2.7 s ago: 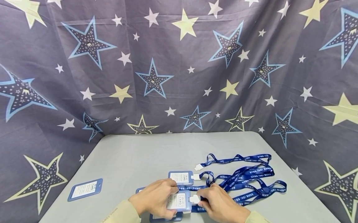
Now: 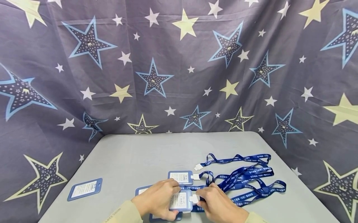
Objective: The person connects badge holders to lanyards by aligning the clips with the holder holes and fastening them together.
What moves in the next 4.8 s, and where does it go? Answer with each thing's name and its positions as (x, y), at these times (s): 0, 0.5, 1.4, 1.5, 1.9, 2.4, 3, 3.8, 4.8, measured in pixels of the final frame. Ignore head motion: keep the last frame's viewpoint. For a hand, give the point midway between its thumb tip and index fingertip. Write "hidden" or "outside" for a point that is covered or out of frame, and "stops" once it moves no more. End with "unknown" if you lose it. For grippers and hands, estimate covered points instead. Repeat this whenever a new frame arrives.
blue badge holder: (178, 201) (177, 199) (167, 196) (165, 196) (160, 195) (156, 195) (150, 196) (142, 202) (133, 210)
blue lanyard with white clip: (231, 181) (230, 181) (225, 184) (225, 184) (222, 186) (218, 186) (212, 188) (205, 190) (202, 194)
left hand: (175, 201) (173, 198) (162, 197) (161, 197) (156, 195) (151, 195) (147, 197) (138, 203) (131, 207)
right hand: (192, 200) (190, 198) (191, 194) (191, 193) (192, 193) (194, 192) (197, 192) (200, 192) (202, 191)

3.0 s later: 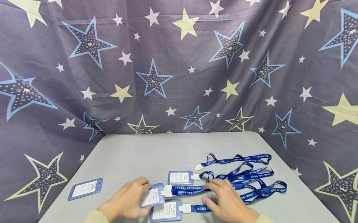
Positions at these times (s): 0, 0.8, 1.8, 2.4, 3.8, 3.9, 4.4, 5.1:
blue badge holder: (150, 196) (143, 202) (133, 210) (130, 215) (125, 218) stops
blue lanyard with white clip: (213, 188) (205, 190) (202, 194) (200, 196) (197, 197) stops
left hand: (147, 197) (139, 203) (132, 207) (129, 214) (125, 218) (125, 218) (123, 213) (125, 201)
right hand: (198, 192) (200, 192) (202, 191) (204, 190) (204, 191) (204, 191) (205, 190) (210, 185)

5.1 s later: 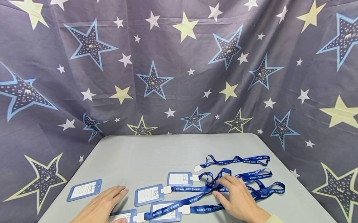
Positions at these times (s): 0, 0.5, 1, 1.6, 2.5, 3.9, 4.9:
left hand: (124, 202) (127, 199) (130, 197) (134, 196) (139, 196) (144, 196) (145, 196)
right hand: (210, 186) (212, 184) (213, 180) (208, 172) (202, 162) (195, 165) (199, 167)

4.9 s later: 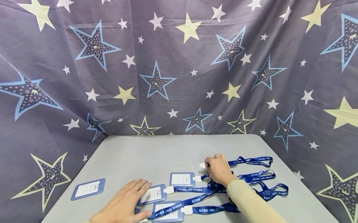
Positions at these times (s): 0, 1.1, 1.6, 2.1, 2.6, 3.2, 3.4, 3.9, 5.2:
left hand: (148, 195) (141, 192) (135, 190) (130, 187) (121, 184) (110, 183) (107, 183) (97, 183) (87, 188)
right hand: (201, 167) (199, 168) (197, 172) (197, 175) (198, 177) (199, 178) (199, 178) stops

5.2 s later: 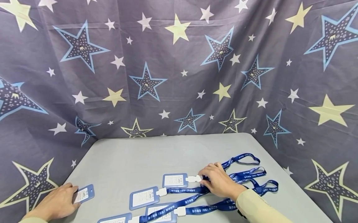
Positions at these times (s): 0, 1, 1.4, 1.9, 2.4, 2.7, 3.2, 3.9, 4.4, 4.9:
blue badge holder: (78, 196) (102, 193) (107, 192) (113, 192) (120, 192) (123, 193) (131, 194) (140, 195) (146, 195) (149, 195)
left hand: (76, 195) (99, 196) (105, 195) (112, 192) (118, 193) (121, 194) (129, 195) (137, 196) (142, 196) (146, 196)
right hand: (194, 178) (195, 178) (195, 178) (195, 179) (195, 179) (195, 179) (194, 181) (192, 182) stops

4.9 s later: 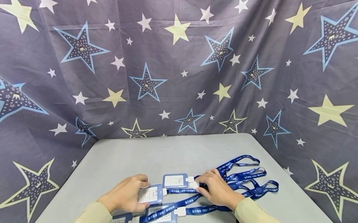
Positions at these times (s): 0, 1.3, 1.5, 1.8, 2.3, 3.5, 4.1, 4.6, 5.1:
blue badge holder: (149, 195) (158, 196) (159, 196) (161, 195) (163, 195) (166, 197) stops
blue lanyard with white clip: (224, 167) (221, 168) (221, 168) (221, 168) (220, 169) (218, 170) stops
left hand: (146, 196) (155, 196) (156, 196) (158, 196) (160, 196) (163, 196) stops
right hand: (191, 184) (186, 189) (186, 189) (185, 190) (184, 190) (182, 193) (181, 195) stops

